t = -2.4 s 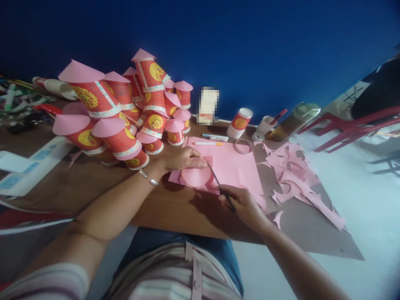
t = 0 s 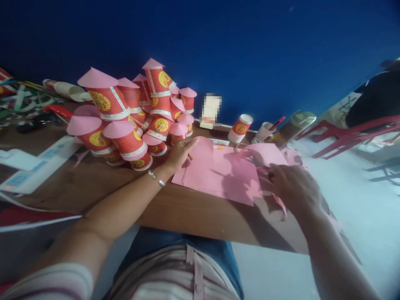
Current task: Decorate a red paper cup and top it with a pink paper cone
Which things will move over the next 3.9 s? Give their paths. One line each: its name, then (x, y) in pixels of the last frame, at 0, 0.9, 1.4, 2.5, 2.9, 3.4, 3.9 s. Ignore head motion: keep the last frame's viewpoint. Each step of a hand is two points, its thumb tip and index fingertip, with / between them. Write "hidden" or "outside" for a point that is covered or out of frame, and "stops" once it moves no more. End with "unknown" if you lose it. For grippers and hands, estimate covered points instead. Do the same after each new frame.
black-handled scissors: hidden (232, 156) (226, 157) (224, 157) (226, 159) (224, 163) (224, 164)
pink paper circle: (201, 151) (213, 158) (210, 160) (208, 159) (210, 158) (206, 153) (203, 151)
left hand: (201, 139)/(197, 147) (206, 153)/(210, 149) (214, 164)/(209, 163) (212, 159)/(199, 162) (213, 163)/(208, 162) (208, 154)/(200, 157) (205, 151)/(202, 153)

